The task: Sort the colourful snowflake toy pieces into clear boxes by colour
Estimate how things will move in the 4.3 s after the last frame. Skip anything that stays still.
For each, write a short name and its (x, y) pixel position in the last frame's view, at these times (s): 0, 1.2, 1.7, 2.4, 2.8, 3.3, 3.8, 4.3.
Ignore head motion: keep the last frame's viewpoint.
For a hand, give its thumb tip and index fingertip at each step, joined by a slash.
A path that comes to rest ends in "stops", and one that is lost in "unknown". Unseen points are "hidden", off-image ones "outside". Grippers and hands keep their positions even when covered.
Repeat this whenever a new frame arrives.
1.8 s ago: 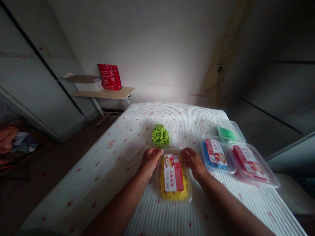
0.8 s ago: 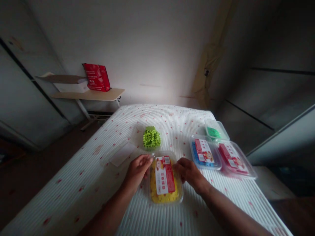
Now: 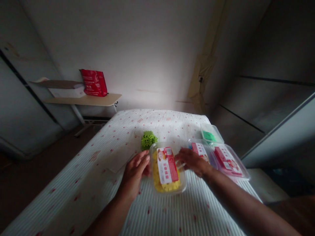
clear box of yellow pieces: (167, 168) (186, 130) (184, 133) (188, 135) stops
clear box of lime-green pieces: (149, 140) (149, 140) (149, 140) (149, 140) (149, 140) (147, 152) (147, 171) (147, 171)
clear plastic lid with label: (120, 159) (120, 159) (120, 159) (120, 159) (120, 157) (121, 154) (122, 151) (140, 155)
left hand: (150, 158)/(149, 153) (145, 159)/(144, 158) (144, 160)/(145, 159) (143, 160)/(145, 159) (133, 160)/(134, 154) (124, 168)/(123, 160) (103, 157)/(108, 152) (123, 155)/(129, 153)
right hand: (176, 156)/(179, 159) (180, 124)/(183, 119) (172, 129)/(177, 122) (178, 133)/(178, 124) (168, 127)/(167, 121) (149, 139)/(151, 136) (155, 144)/(153, 137) (161, 144)/(158, 142)

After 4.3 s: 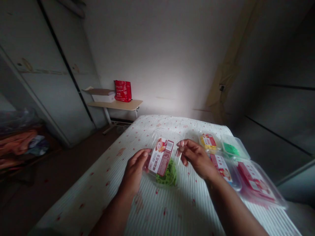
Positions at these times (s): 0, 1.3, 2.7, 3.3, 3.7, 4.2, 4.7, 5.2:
clear plastic lid with label: (162, 156) (167, 167) stops
left hand: (148, 153)/(151, 153) (157, 165)/(153, 170) (156, 163)/(158, 159) (159, 177)/(158, 160) (159, 176)/(158, 160) (160, 161)/(159, 151) (163, 161)/(161, 150) (161, 164)/(159, 156)

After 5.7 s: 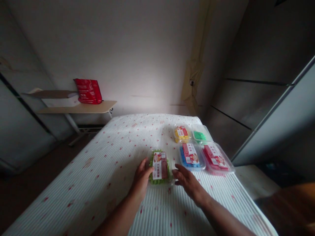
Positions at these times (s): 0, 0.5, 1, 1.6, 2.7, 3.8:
clear box of lime-green pieces: (160, 168) (167, 162) (165, 162) (166, 172) (205, 191) (205, 191)
clear plastic lid with label: (160, 166) (167, 160) (166, 160) (167, 169) (206, 189) (206, 189)
left hand: (153, 167)/(151, 158) (162, 160)/(160, 153) (159, 158)/(157, 151) (161, 158)/(159, 148) (174, 192)/(168, 172) (157, 159)/(157, 149)
right hand: (177, 172)/(171, 167) (190, 186)/(188, 199) (194, 191)/(186, 191) (190, 184)/(182, 176) (250, 184)/(236, 179) (175, 141)/(179, 133)

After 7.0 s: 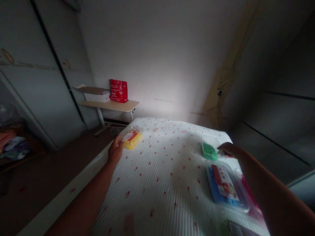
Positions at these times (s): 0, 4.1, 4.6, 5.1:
clear box of lime-green pieces: (239, 229) (239, 229) (239, 229) outside
clear plastic lid with label: (243, 230) (243, 230) (243, 230) outside
clear box of blue pieces: (225, 185) (101, 170) (102, 170) (103, 172)
clear box of emerald-green pieces: (213, 150) (148, 141) stops
left hand: (122, 140)/(120, 135) (88, 158)/(101, 152) (94, 160)/(101, 152) (92, 159)/(101, 152)
right hand: (218, 147)/(218, 148) (127, 153)/(126, 152) unknown

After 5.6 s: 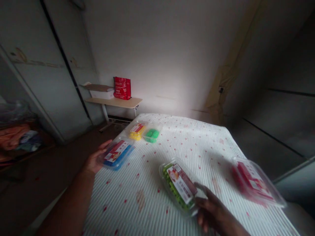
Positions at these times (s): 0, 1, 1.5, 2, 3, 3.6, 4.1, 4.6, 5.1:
clear box of lime-green pieces: (180, 187) (139, 157) stops
clear plastic lid with label: (181, 184) (139, 154) stops
clear box of red pieces: (254, 182) (254, 182) (252, 179) (226, 168) (170, 148) (177, 146) (186, 142) (194, 143) (197, 155)
left hand: (109, 149)/(112, 141) (107, 149)/(110, 140) (110, 149)/(112, 141) (109, 149)/(112, 141) (107, 149)/(110, 141) (100, 151)/(101, 142) unknown
right hand: (199, 195)/(195, 185) (139, 190)/(145, 165) (254, 161)/(251, 160) (238, 173)/(235, 181) (182, 148)/(175, 152) (172, 151)/(175, 155) (184, 149)/(184, 151) (190, 150)/(191, 151) (194, 146)/(192, 145)

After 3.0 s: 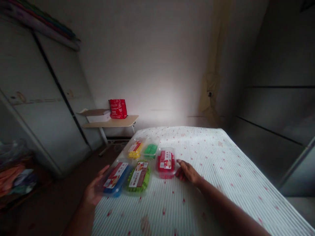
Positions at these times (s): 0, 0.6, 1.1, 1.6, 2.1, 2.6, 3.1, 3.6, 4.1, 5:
clear box of red pieces: (166, 163) (167, 162) (174, 155) (179, 157) (185, 169) (188, 170) (173, 157) stops
left hand: (105, 176)/(108, 166) (98, 179)/(99, 170) unknown
right hand: (180, 160)/(175, 165) (172, 165)/(176, 169) (183, 160)/(184, 162) (189, 161)/(191, 161) (192, 155)/(189, 154) (191, 153)/(186, 152) (182, 170)/(185, 166) (186, 168)/(185, 167) (185, 167)/(186, 169) (184, 163)/(183, 168)

